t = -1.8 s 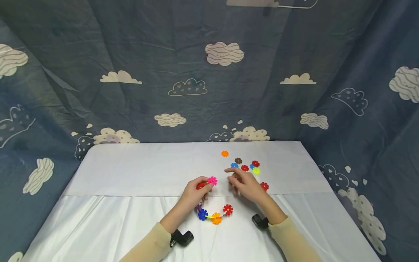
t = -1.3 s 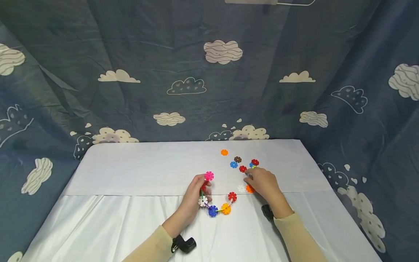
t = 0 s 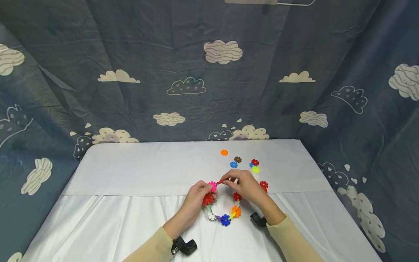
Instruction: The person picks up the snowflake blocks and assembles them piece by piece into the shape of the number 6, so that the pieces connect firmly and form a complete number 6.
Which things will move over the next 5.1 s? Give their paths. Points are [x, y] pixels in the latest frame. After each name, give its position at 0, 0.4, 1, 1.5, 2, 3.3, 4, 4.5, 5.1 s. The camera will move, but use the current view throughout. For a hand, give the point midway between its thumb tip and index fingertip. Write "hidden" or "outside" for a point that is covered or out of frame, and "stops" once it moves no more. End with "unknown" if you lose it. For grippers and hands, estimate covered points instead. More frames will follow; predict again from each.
light blue snowflake block: [234, 164] [234, 164] [234, 164] [233, 164] [232, 172] [219, 183] [213, 184] stops
gray snowflake block: hidden hidden hidden hidden hidden hidden [249, 176] [218, 182] [218, 182]
right hand: [228, 182] [226, 184] [226, 186] [237, 164] [238, 170] [225, 180] [254, 177] [226, 184] [224, 185]

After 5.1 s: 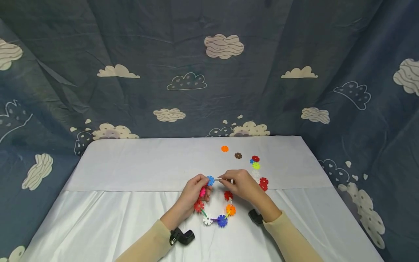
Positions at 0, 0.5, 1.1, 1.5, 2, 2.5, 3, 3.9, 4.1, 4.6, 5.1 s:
gray snowflake block: [219, 179] [219, 179] [218, 180] [217, 180] [212, 179] [210, 177] [212, 177] hidden hidden hidden hidden
white snowflake block: hidden [256, 174] [256, 174] [256, 174] [251, 172] [245, 170] [219, 177] [218, 179] [217, 179] [212, 179] [214, 180]

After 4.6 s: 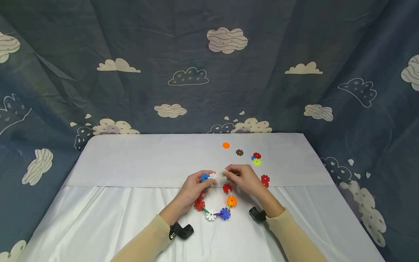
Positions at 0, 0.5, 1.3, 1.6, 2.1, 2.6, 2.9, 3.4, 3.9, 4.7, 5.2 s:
white snowflake block: [213, 176] [215, 178] [214, 175] [214, 175] [211, 176] [210, 175] [210, 176] [210, 176] [210, 177] [204, 170] [202, 171]
red snowflake block: [265, 178] [265, 178] [265, 178] [262, 180] [259, 181] [257, 181] [230, 173] [218, 176] [217, 178] [211, 174] [210, 174]
left hand: [221, 176] [222, 177] [217, 174] [218, 176] [217, 176] [216, 175] [217, 176] [216, 176] [217, 176] [213, 170] [214, 172]
right hand: [228, 175] [226, 178] [267, 173] [264, 177] [266, 180] [262, 185] [237, 175] [225, 179] [224, 182] [229, 186] [225, 184]

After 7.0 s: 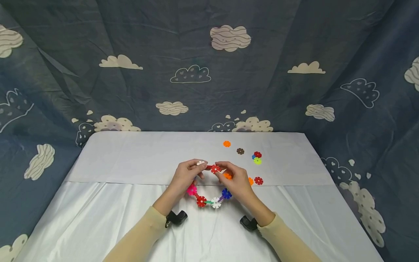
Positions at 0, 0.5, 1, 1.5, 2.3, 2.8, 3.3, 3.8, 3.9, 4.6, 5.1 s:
white snowflake block: [201, 163] [201, 164] [201, 164] [202, 165] [202, 167] [202, 166] [190, 163] [202, 169] [202, 169] [200, 172] [200, 169]
red snowflake block: [208, 167] [208, 169] [208, 168] [209, 169] [210, 170] [205, 166] [200, 162] [212, 169] [212, 169] [208, 168] [206, 167]
right hand: [221, 169] [221, 169] [223, 166] [223, 167] [221, 170] [221, 168] [227, 165] [224, 166] [224, 166] [221, 169] [229, 165]

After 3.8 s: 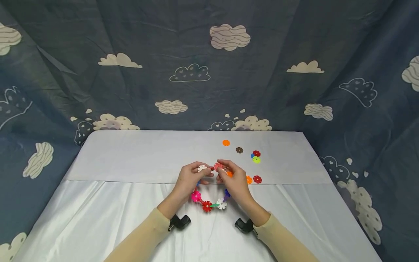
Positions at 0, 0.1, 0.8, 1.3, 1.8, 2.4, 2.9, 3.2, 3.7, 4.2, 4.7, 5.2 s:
multicolored snowflake block chain: [213, 187] [213, 187] [212, 190] [211, 182] [213, 181] [211, 180] [208, 181] [211, 176] [209, 175] [209, 173] [208, 177] [205, 178]
light blue snowflake block: hidden hidden hidden [195, 180] [197, 181] [194, 178] [193, 175] [197, 169] [196, 166] [197, 165] [194, 168] [191, 166]
white snowflake block: [202, 168] [202, 168] [199, 171] [200, 168] [201, 167] [200, 166] [199, 164] [203, 159] [204, 157] [205, 156] [203, 159] [201, 159]
red snowflake block: [211, 168] [211, 168] [208, 166] [205, 165] [207, 165] [206, 163] [207, 163] [210, 159] [211, 157] [212, 156] [209, 159] [207, 160]
left hand: [217, 168] [218, 168] [216, 169] [208, 162] [207, 164] [205, 165] [204, 161] [205, 162] [204, 161] [201, 163] [199, 166] [204, 164]
right hand: [223, 165] [223, 165] [220, 168] [228, 163] [232, 168] [230, 169] [229, 170] [231, 166] [231, 166] [232, 167] [230, 170] [228, 172]

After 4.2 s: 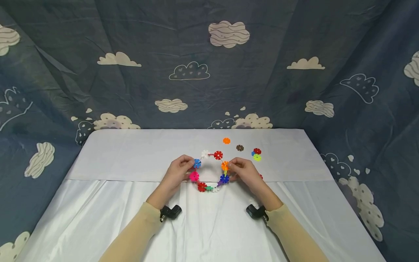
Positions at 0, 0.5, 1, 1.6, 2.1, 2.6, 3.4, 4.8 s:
multicolored snowflake block chain: [209, 172] [209, 176] [206, 177] [205, 176] [205, 175] [204, 178] [208, 183] [219, 205]
light blue snowflake block: [197, 164] [195, 167] [191, 165] [190, 164] [191, 163] [191, 164] [196, 167] [215, 184]
white snowflake block: [206, 154] [203, 157] [201, 158] [201, 157] [202, 156] [203, 158] [209, 164] [228, 186]
red snowflake block: [212, 154] [209, 157] [208, 158] [207, 157] [208, 157] [209, 160] [215, 167] [233, 192]
red snowflake block: [261, 176] [261, 176] [261, 176] [261, 176] [261, 176] [261, 176] [260, 172] [221, 179]
left hand: [201, 162] [200, 164] [205, 162] [205, 163] [204, 163] [205, 165] [209, 169] [222, 186]
right hand: [233, 165] [231, 168] [228, 170] [228, 170] [228, 170] [256, 166] [264, 174] [227, 179]

